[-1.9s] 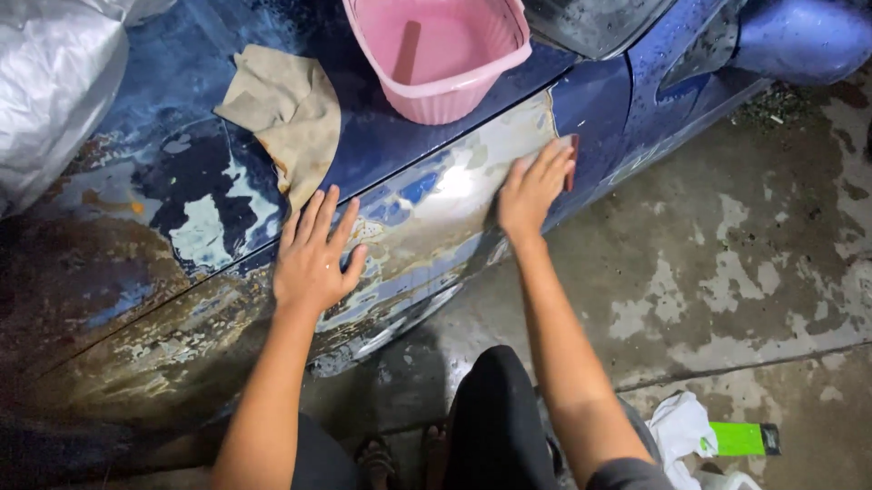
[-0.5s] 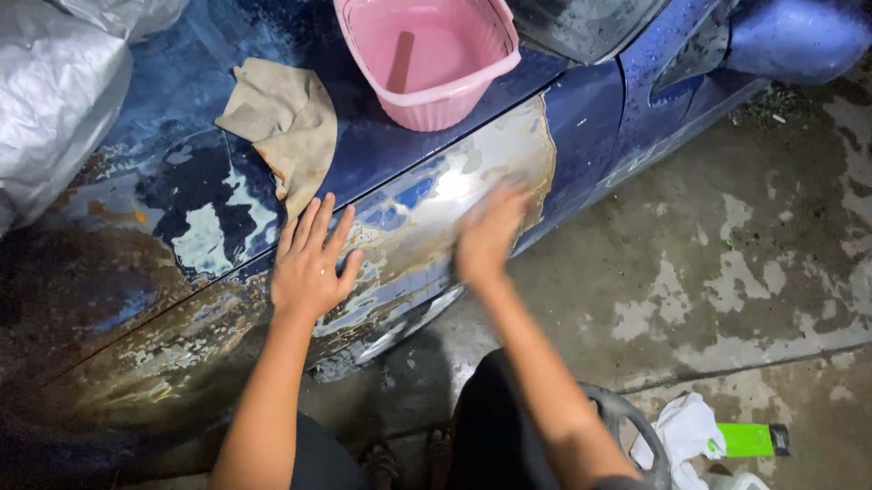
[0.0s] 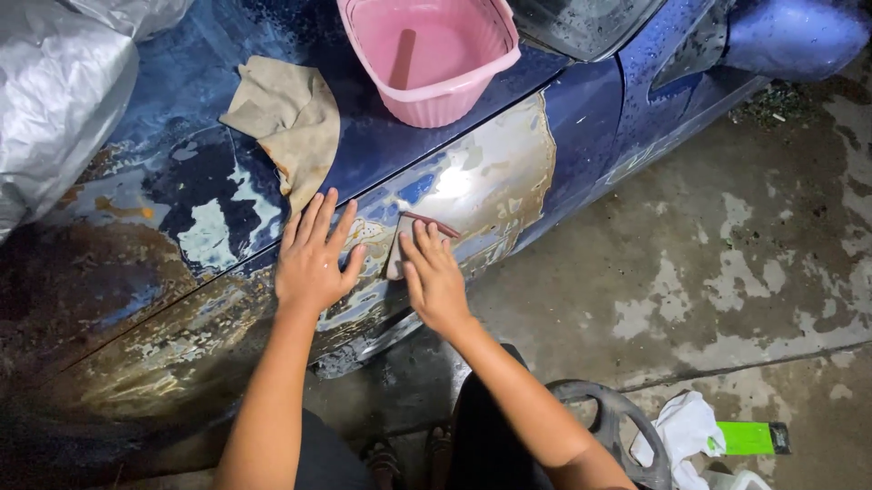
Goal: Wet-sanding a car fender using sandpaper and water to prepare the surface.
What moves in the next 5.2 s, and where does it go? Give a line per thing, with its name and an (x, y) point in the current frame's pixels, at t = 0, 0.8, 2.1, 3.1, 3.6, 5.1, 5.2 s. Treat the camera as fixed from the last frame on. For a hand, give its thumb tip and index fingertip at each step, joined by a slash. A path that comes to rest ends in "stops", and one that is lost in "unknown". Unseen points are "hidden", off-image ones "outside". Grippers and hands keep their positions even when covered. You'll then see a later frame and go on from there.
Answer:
red sanding block wrapped in grey sandpaper: (420, 242) (419, 235) (542, 153) (404, 224) (407, 242) (524, 151) (520, 155)
left hand: (363, 243)/(356, 202) (364, 243)/(356, 201) (362, 242)/(353, 200) (457, 248)/(454, 220) (434, 266)/(437, 229) (523, 191)/(556, 166) (526, 192)/(550, 167)
right hand: (407, 265)/(401, 234) (419, 264)/(406, 234) (502, 164)/(528, 136) (383, 256)/(396, 191) (422, 256)/(412, 218) (489, 280)/(482, 278) (491, 279)/(483, 281)

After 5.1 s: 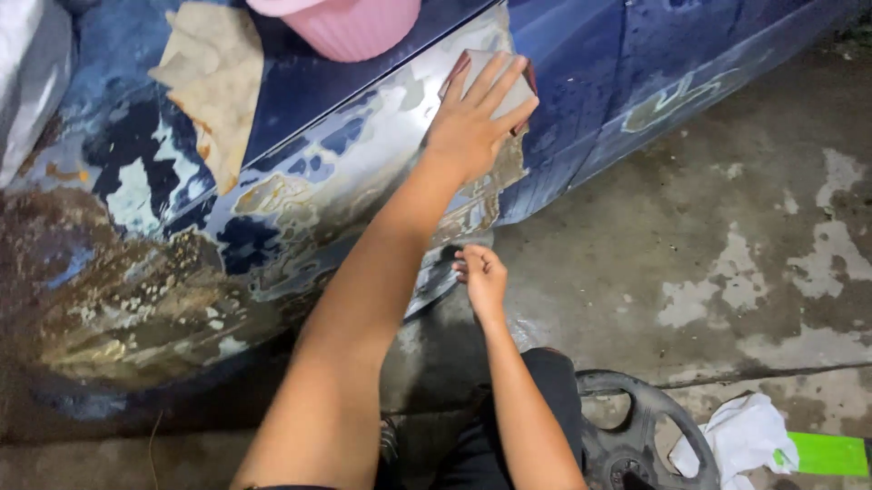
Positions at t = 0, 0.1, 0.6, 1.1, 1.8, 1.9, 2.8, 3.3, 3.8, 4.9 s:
red sanding block wrapped in grey sandpaper: (490, 88) (482, 92) (328, 169) (387, 181) (448, 123) (404, 162) (312, 240) (393, 180) (310, 211) (242, 285)
left hand: (495, 140)/(531, 104) (493, 140)/(521, 105) (363, 202)/(380, 168) (424, 200)/(441, 180) (475, 153)/(493, 114) (443, 178)/(457, 146) (346, 253)/(354, 230) (414, 209)/(434, 178) (350, 222)/(358, 197) (274, 296)/(285, 272)
right hand: (469, 249)/(463, 248) (471, 249)/(464, 251) (496, 229)/(477, 231) (493, 230)/(475, 234) (498, 241)/(481, 247) (505, 240)/(487, 246) (492, 274)/(476, 276) (453, 263)/(440, 264) (493, 269)/(473, 272) (450, 263)/(435, 270)

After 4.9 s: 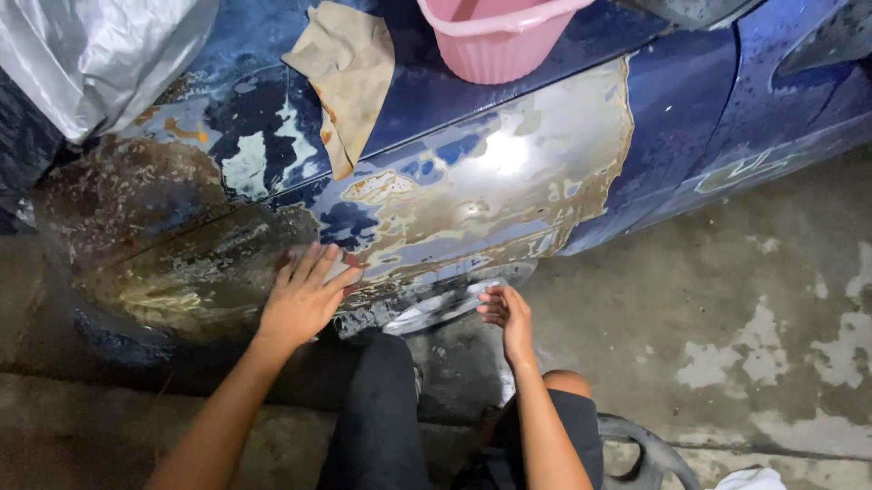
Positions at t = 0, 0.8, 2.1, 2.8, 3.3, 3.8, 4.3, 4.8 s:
red sanding block wrapped in grey sandpaper: (320, 269) (419, 214) (297, 244) (353, 196) (428, 162) (271, 163) (480, 178) (365, 192)
beige chamois cloth: (345, 72) (345, 72) (345, 72) (345, 72) (338, 56) (288, 57) stops
left hand: (345, 286)/(363, 266) (437, 243)/(459, 214) (328, 270)/(338, 235) (386, 213)/(401, 186) (472, 195)/(464, 147) (328, 164)/(310, 125) (505, 203)/(508, 159) (408, 208)/(406, 164)
right hand: (507, 286)/(489, 290) (584, 262)/(574, 274) (548, 293)/(533, 299) (549, 93)/(581, 75) (551, 98)/(584, 78) (552, 95)/(583, 77) (557, 96)/(585, 78) (552, 90)/(583, 75)

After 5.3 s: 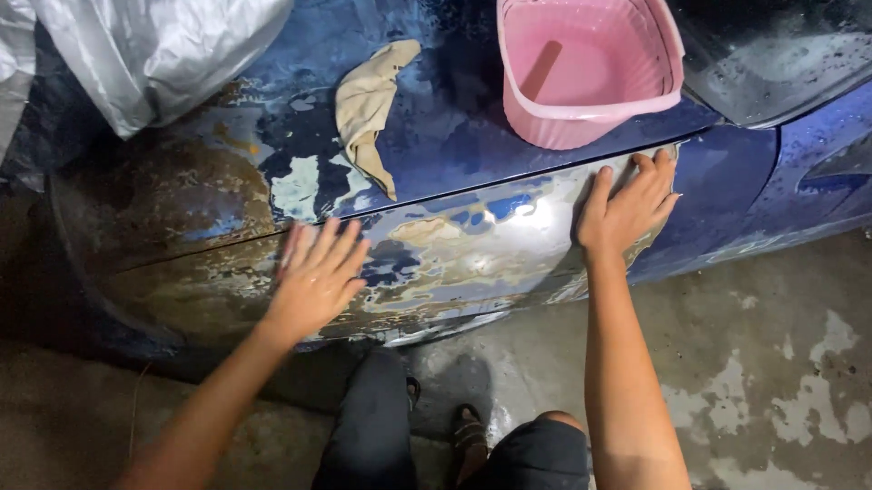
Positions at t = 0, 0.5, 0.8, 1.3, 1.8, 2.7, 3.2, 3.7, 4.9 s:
red sanding block wrapped in grey sandpaper: (320, 253) (475, 204) (325, 254) (432, 228) (472, 199) (543, 202) (362, 216) (403, 215) (358, 243)
left hand: (377, 278)/(383, 237) (509, 236)/(525, 194) (378, 265)/(382, 228) (469, 248)/(477, 211) (507, 223)/(520, 185) (575, 229)/(595, 194) (417, 239)/(419, 195) (441, 243)/(461, 201) (401, 270)/(418, 236)
right hand: (606, 165)/(634, 157) (606, 170)/(636, 159) (613, 166)/(635, 156) (617, 169)/(636, 158) (624, 167)/(639, 156) (620, 172)/(640, 158) (625, 171)/(635, 158) (624, 174)/(637, 160) (611, 168)/(641, 159)

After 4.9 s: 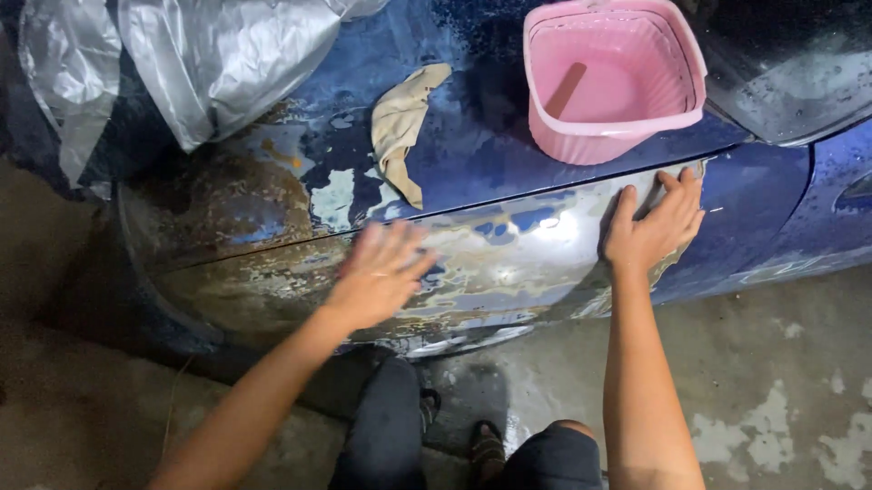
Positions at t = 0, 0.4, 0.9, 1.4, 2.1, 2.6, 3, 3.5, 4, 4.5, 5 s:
red sanding block wrapped in grey sandpaper: (381, 253) (511, 208) (398, 233) (421, 219) (485, 205) (413, 238) (514, 207) (417, 234) (486, 221) (420, 242) (493, 224)
left hand: (421, 281)/(438, 249) (544, 243)/(566, 208) (438, 255)/(451, 217) (460, 244)/(468, 203) (526, 228)/(537, 189) (456, 255)/(467, 215) (553, 236)/(569, 201) (460, 257)/(473, 221) (521, 249)/(536, 215) (461, 262)/(463, 220) (521, 258)/(528, 216)

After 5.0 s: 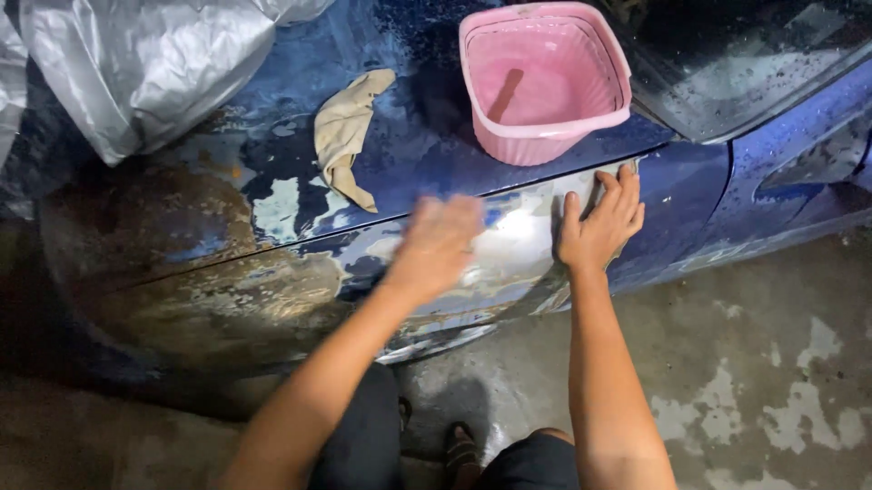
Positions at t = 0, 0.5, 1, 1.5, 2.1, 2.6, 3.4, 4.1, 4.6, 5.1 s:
red sanding block wrapped in grey sandpaper: (444, 227) (371, 254) (460, 221) (347, 263) (478, 211) (331, 253) (417, 244) (534, 206) (309, 252) (457, 216)
left hand: (474, 260)/(478, 218) (410, 275)/(411, 233) (492, 250)/(501, 209) (392, 278)/(391, 237) (511, 242)/(525, 205) (377, 265)/(380, 225) (456, 268)/(462, 228) (564, 241)/(579, 203) (357, 269)/(353, 227) (493, 245)/(506, 209)
right hand: (569, 192)/(598, 177) (567, 190)/(599, 176) (574, 191)/(602, 178) (568, 191)/(601, 177) (581, 194)/(602, 176) (571, 194)/(603, 178) (579, 196)/(605, 180) (593, 198)/(607, 180) stops

